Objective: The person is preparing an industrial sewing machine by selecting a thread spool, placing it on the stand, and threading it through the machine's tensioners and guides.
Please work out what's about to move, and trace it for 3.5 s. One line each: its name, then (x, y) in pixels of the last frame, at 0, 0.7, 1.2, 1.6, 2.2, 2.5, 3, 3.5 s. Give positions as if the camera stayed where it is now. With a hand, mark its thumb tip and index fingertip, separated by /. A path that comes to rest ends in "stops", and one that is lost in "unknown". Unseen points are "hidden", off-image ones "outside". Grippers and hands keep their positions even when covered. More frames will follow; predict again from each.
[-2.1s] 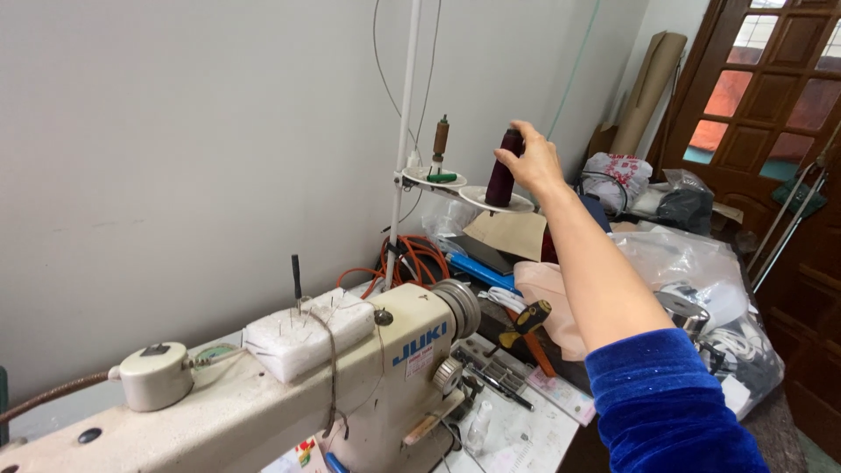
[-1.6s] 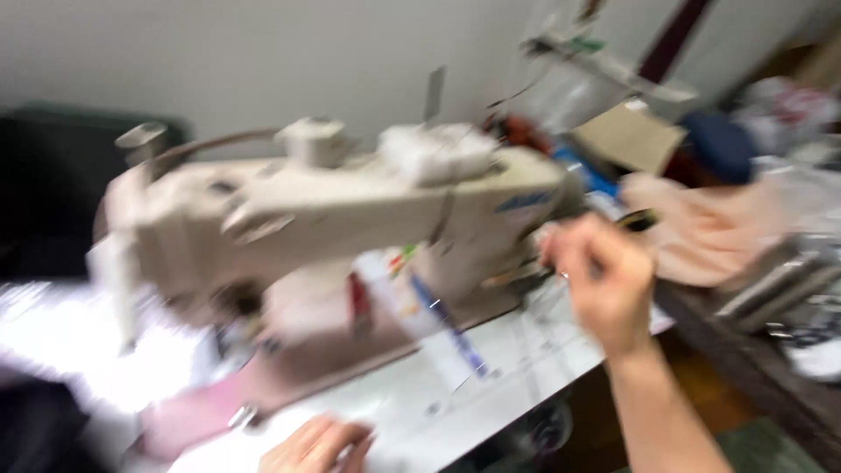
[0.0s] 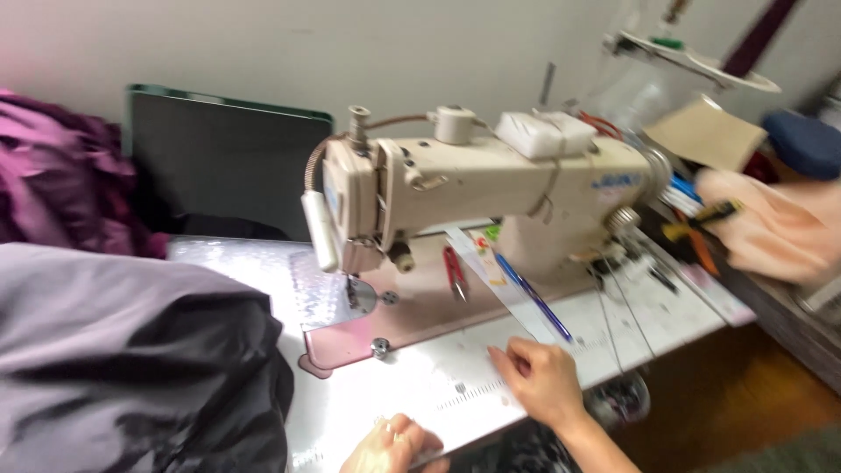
tablet in green case: (226, 168) (226, 168) (226, 168) (226, 168) (226, 168) (226, 168) (229, 147) (221, 142)
clear bubble wrap sheet: (256, 269) (256, 269) (276, 268) (263, 241) (250, 222) (250, 218) (256, 217) (261, 215)
left hand: (443, 456)/(434, 452) (223, 263)/(219, 251) (246, 285)/(245, 244) (257, 264)/(253, 258) (279, 257)/(257, 222) (278, 252)/(256, 216) (293, 240)/(291, 209) (312, 230)/(291, 212)
right hand: (493, 352)/(522, 375) (396, 245)/(396, 252) (371, 217)/(372, 226) (391, 247)/(390, 254) (353, 188)/(354, 199) (348, 171)/(349, 184) (323, 105)/(307, 126) (298, 82)/(288, 94)

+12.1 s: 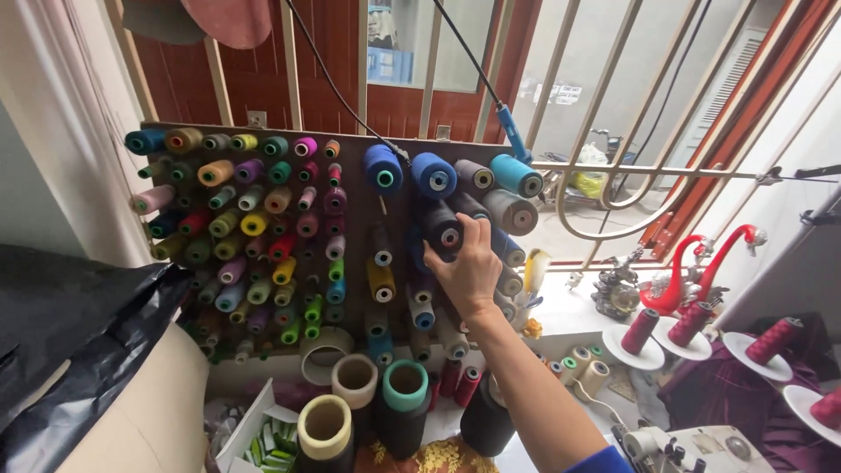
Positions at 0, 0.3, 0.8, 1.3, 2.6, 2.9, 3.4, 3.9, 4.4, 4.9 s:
large black thread spool: (442, 225) (462, 241) (517, 335) (527, 342) (518, 341) (537, 342) outside outside hidden hidden
left hand: (343, 410)/(364, 399) (354, 376)/(374, 368) (426, 226)/(436, 208) (425, 205)/(436, 193) (443, 205)/(452, 205) (467, 227)/(477, 230) (576, 342)/(594, 364) outside unknown
right hand: (424, 247)/(459, 216) (449, 268)/(490, 232) (517, 367)/(564, 339) (524, 376)/(570, 347) (519, 372)/(563, 347) (542, 377)/(581, 350) outside outside unknown

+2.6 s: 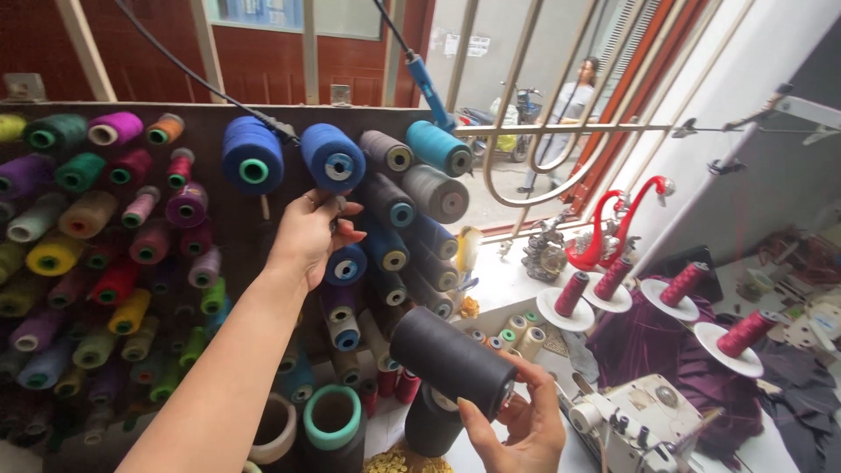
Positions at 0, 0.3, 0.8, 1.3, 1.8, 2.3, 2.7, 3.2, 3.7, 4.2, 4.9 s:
large black thread spool: (451, 361) (474, 367) outside outside hidden outside outside outside outside outside outside
left hand: (340, 195)/(352, 194) (371, 229)/(386, 230) (525, 386)/(548, 409) outside outside outside outside outside outside outside outside
right hand: (456, 403)/(502, 360) (484, 414)/(524, 368) outside outside unknown

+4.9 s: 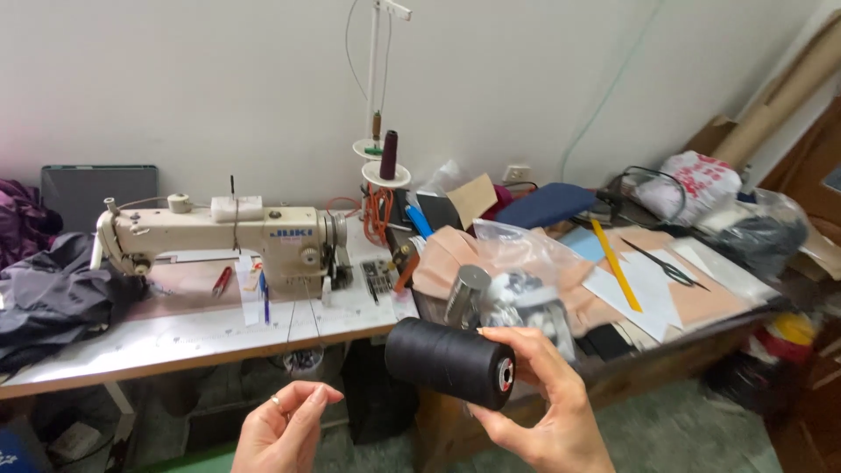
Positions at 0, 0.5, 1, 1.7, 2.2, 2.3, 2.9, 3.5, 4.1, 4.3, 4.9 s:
large black thread spool: (449, 363) (435, 227) (433, 168) (436, 153) (440, 144) (440, 142) (449, 134) (440, 139) (434, 130) (431, 113) (429, 106)
small green thread spool: (373, 151) (373, 151) (373, 151) (377, 152) (381, 161) (381, 160) (358, 141) (372, 265) hidden hidden hidden
left hand: (321, 387)/(339, 398) (354, 248)/(363, 260) (404, 171)/(403, 174) (355, 154)/(360, 156) (364, 157)/(367, 163) (364, 157)/(367, 162) (355, 154)/(347, 154) (379, 273)/(371, 278) (391, 254)/(387, 259) (389, 148)/(389, 152) (419, 103)/(418, 108)
right hand: (472, 403)/(479, 337) (453, 249)/(457, 207) (446, 183)/(443, 152) (448, 164)/(451, 137) (449, 152)/(457, 128) (449, 151)/(457, 127) (459, 142)/(467, 119) (449, 145)/(456, 124) (443, 140)/(446, 117) (441, 128)/(441, 100) (436, 121)/(431, 94)

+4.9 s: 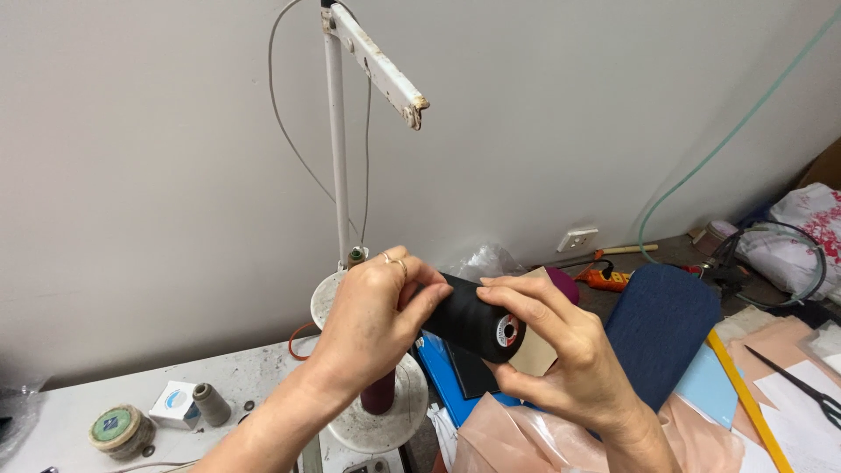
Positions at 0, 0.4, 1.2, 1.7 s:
large black thread spool: (473, 317) (462, 297) (355, 260) (351, 280)
left hand: (444, 287)/(441, 293) (392, 279)/(383, 298) (272, 316)/(274, 338) (287, 318)/(292, 329)
right hand: (495, 353)/(482, 294) (506, 326)/(511, 248) (356, 264)/(353, 230) (350, 286)/(348, 242)

